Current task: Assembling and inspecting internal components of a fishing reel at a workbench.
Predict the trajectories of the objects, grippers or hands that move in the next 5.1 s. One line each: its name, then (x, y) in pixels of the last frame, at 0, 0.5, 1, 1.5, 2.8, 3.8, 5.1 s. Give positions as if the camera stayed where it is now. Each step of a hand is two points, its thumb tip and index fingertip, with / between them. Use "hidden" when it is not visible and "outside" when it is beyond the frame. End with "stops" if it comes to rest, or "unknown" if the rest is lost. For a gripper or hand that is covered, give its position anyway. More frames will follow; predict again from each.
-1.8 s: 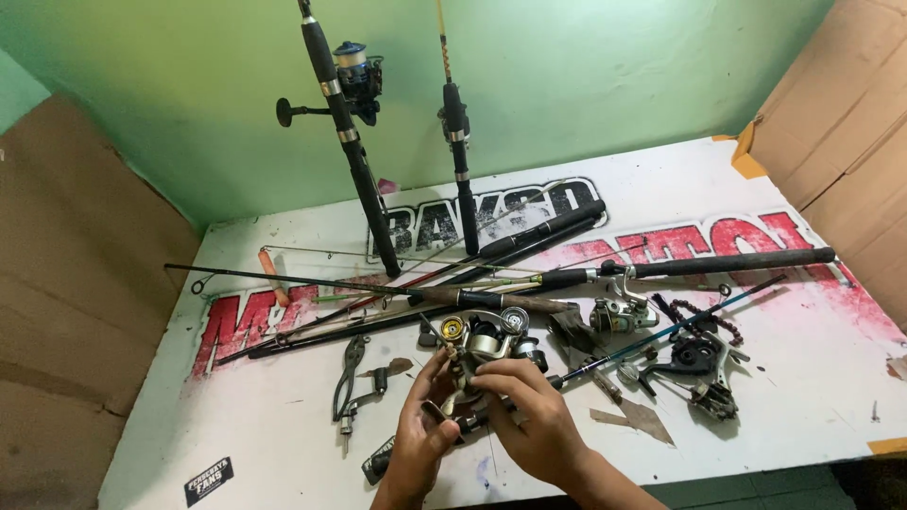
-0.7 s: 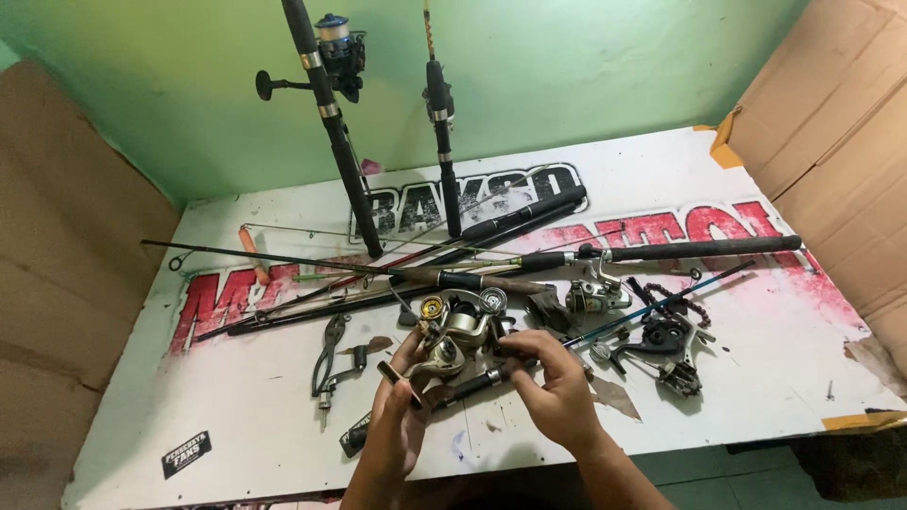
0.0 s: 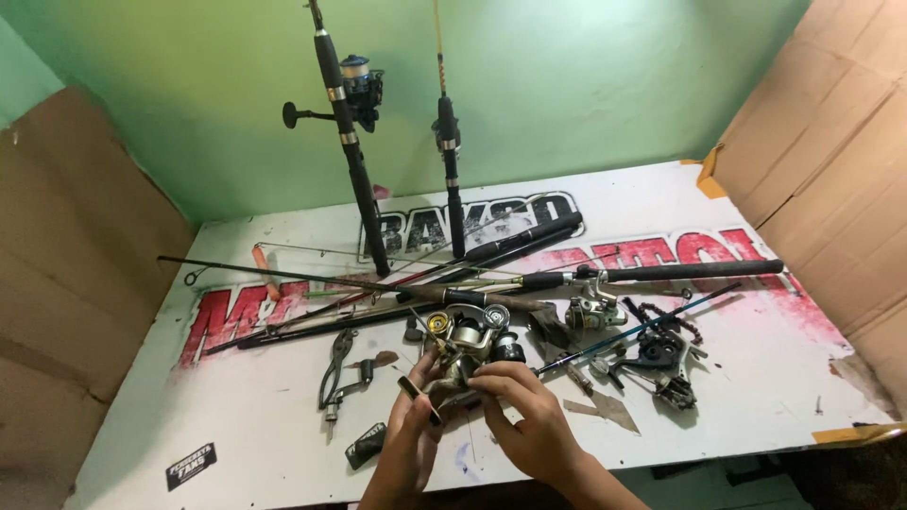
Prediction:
small dark sandpaper piece: (466, 370) (462, 375) (462, 370) (465, 368) (478, 352) (478, 357) (470, 361)
left hand: (425, 395)/(441, 349) (422, 393)/(441, 352) (413, 390)/(441, 350) (421, 381)/(442, 350) (429, 377)/(459, 341) (447, 390)/(459, 352) (459, 388)/(444, 365)
right hand: (484, 403)/(472, 385) (482, 407)/(470, 393) (482, 404)/(469, 388) (483, 402)/(472, 385) (490, 382)/(484, 365) (489, 382)/(481, 372) (482, 389)/(474, 375)

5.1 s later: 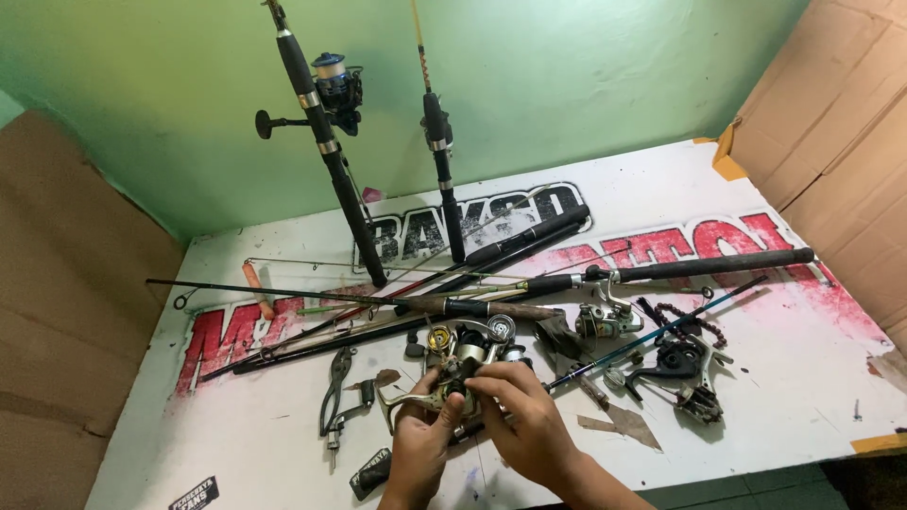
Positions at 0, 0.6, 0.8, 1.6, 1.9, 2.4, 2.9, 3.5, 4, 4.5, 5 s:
metallic spinning reel body: (448, 395) (448, 387) (447, 388) (447, 386) (451, 386) (456, 389) (459, 379) (451, 378) stops
small dark sandpaper piece: (465, 373) (465, 374) (466, 371) (465, 376) (475, 366) (483, 375) (481, 375) (466, 371) stops
left hand: (458, 399)/(443, 372) (453, 395)/(449, 368) (454, 394)/(450, 369) (447, 394)/(445, 368) (449, 397)/(449, 369) (448, 403)/(455, 371) (458, 398)/(445, 358) (463, 403)/(457, 363) stops
right hand: (479, 401)/(469, 387) (481, 409)/(468, 392) (482, 401)/(470, 387) (478, 410)/(467, 392) (487, 400)/(473, 378) (487, 396)/(479, 370) (485, 403)/(477, 381) (481, 407)/(469, 391) stops

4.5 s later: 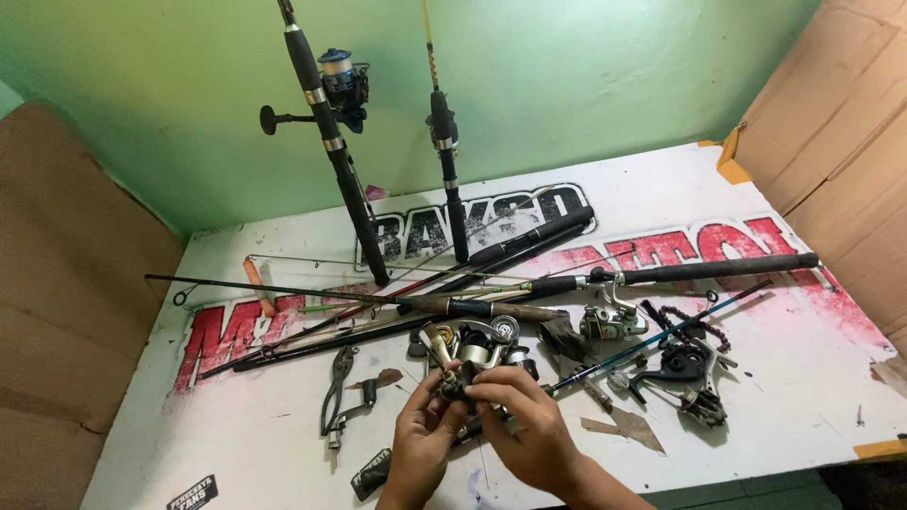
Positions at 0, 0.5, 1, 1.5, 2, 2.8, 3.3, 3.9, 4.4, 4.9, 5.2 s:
left hand: (463, 406)/(459, 366) (464, 402)/(460, 365) (466, 402)/(462, 365) (466, 402)/(462, 364) (464, 401)/(461, 364) (465, 401)/(461, 364) (465, 403)/(460, 363) (467, 406)/(463, 368) (459, 398)/(454, 362) (453, 397)/(451, 361) (448, 396)/(450, 360)

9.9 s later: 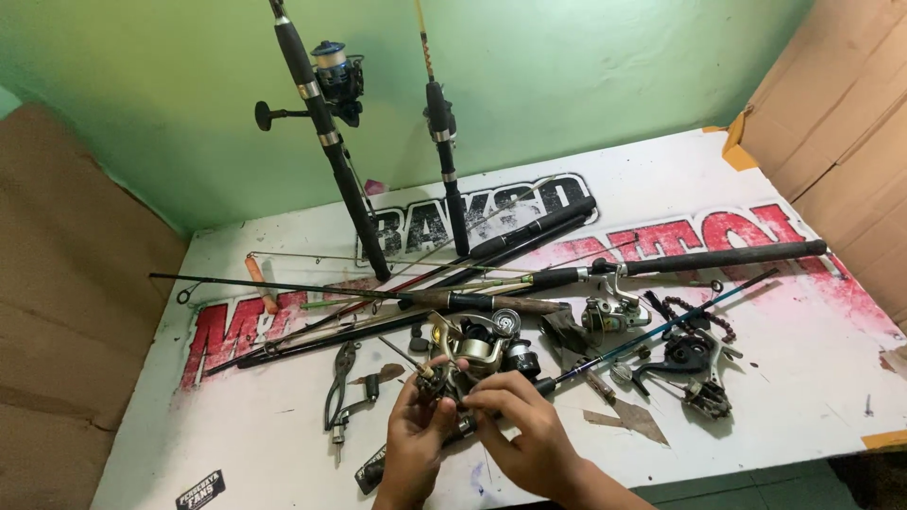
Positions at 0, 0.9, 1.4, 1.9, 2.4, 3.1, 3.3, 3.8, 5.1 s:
metallic spinning reel body: (437, 382) (436, 377) (437, 379) (439, 381) (441, 382) (440, 383) (440, 381) (437, 374) (467, 374)
small dark sandpaper piece: (461, 387) (458, 393) (459, 389) (461, 388) (463, 389) (467, 387) (466, 385) (463, 384) (484, 353)
left hand: (453, 400)/(447, 362) (451, 395)/(445, 357) (453, 395)/(448, 359) (460, 401)/(451, 363) (459, 399)/(450, 360) (460, 402)/(452, 364) (459, 399)/(449, 360) (454, 391)/(446, 354) (466, 393)/(463, 349)
right hand: (478, 419)/(469, 403) (473, 424)/(462, 410) (476, 420)/(465, 407) (477, 419)/(466, 406) (482, 420)/(469, 406) (486, 417)/(474, 406) (483, 416)/(471, 403) (480, 415)/(468, 401) (496, 385)/(488, 367)

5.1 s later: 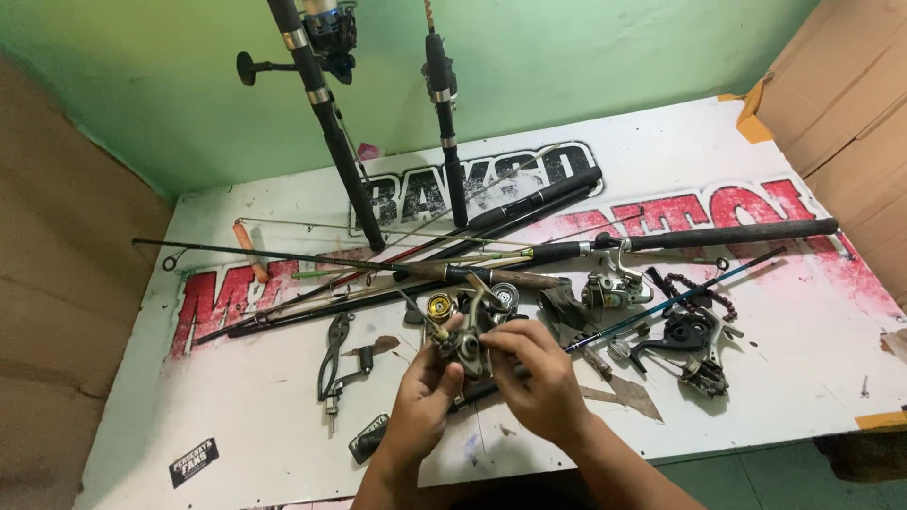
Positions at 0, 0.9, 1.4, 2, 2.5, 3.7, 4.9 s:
metallic spinning reel body: (465, 347) (459, 376) stops
small dark sandpaper piece: (482, 326) (483, 332) (482, 330) (478, 335) (478, 332) (470, 340) (478, 334)
left hand: (463, 365)/(460, 321) (461, 400)/(469, 346) (460, 401)/(472, 347) (463, 402)/(469, 346) (462, 401)/(468, 345) (471, 389)/(454, 333) (480, 392)/(467, 346)
right hand: (494, 358)/(486, 341) (491, 365)/(479, 349) (494, 365)/(481, 347) (490, 370)/(477, 353) (489, 370)/(476, 350) (482, 379)/(468, 356) (486, 369)/(472, 349)

